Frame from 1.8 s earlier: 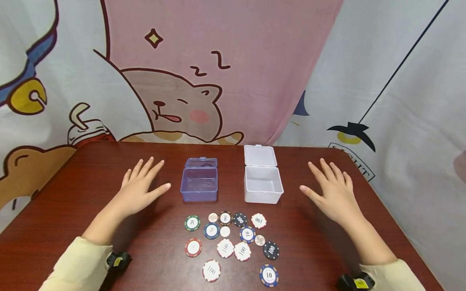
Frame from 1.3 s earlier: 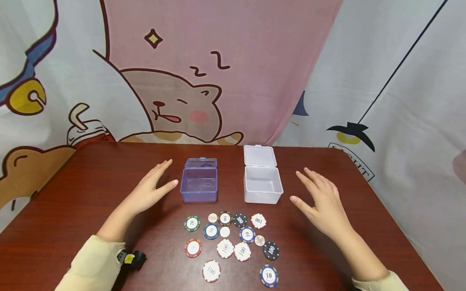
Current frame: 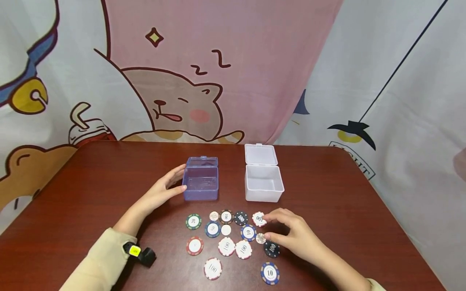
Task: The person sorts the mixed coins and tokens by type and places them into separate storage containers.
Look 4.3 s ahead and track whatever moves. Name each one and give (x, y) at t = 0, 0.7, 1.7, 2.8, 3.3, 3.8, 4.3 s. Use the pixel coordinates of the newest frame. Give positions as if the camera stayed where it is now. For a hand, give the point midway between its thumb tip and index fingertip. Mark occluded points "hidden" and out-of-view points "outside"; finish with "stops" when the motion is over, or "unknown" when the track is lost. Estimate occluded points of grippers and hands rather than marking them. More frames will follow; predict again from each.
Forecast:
silver coin: (261, 238) (261, 238) (261, 237) (263, 240) (258, 234) (246, 224) (230, 214)
right hand: (268, 228) (265, 238) (264, 239) (266, 237) (263, 232) (252, 221) (238, 209)

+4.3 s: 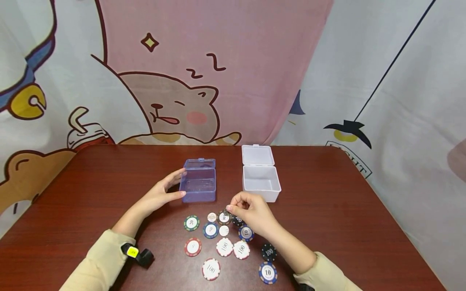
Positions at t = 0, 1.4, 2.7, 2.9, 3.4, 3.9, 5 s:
silver coin: (227, 214) (204, 179) (209, 193) stops
right hand: (234, 210) (211, 178) (211, 178) (210, 178) (207, 185) (208, 197) (215, 215)

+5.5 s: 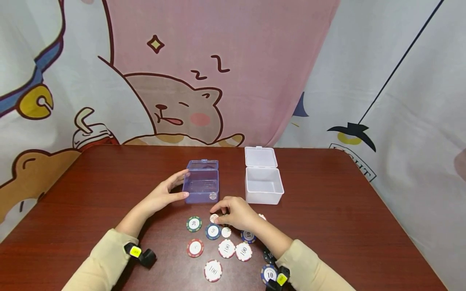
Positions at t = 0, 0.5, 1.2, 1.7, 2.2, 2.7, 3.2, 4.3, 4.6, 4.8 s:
silver coin: (214, 218) (213, 218) (215, 220) (215, 211) (213, 199) (209, 189) (208, 180) (208, 176) (211, 188) (211, 188)
right hand: (216, 218) (217, 219) (221, 217) (222, 209) (220, 198) (218, 187) (217, 178) (217, 174) stops

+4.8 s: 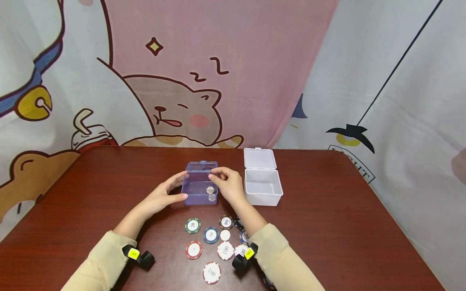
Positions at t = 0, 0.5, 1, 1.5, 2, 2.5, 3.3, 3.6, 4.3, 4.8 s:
right hand: (214, 174) (211, 186) (212, 199) (217, 216) (227, 226) (228, 234) (228, 238) (230, 237) (232, 234) (233, 229)

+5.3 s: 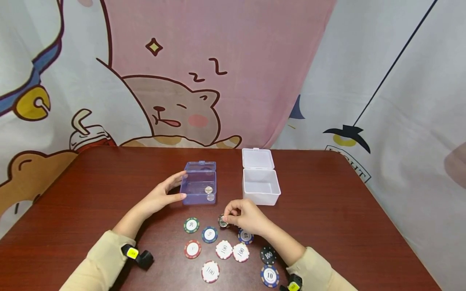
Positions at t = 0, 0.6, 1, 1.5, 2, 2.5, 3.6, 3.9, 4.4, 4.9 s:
silver coin: (223, 223) (212, 211) (210, 200) (207, 191) (206, 182) (204, 177) (203, 185) stops
right hand: (230, 221) (220, 208) (218, 197) (216, 189) (215, 181) (212, 176) (212, 175) (212, 174) (213, 172) (213, 170)

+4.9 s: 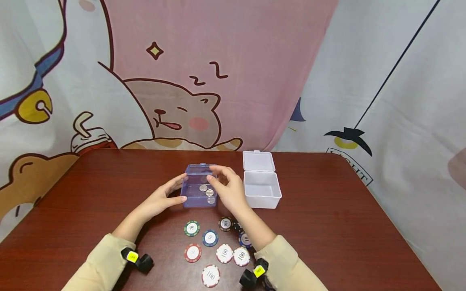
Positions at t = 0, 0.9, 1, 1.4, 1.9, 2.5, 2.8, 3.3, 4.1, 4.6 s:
right hand: (213, 173) (238, 171) (242, 171) (258, 175) (274, 176) (285, 179) (283, 182) stops

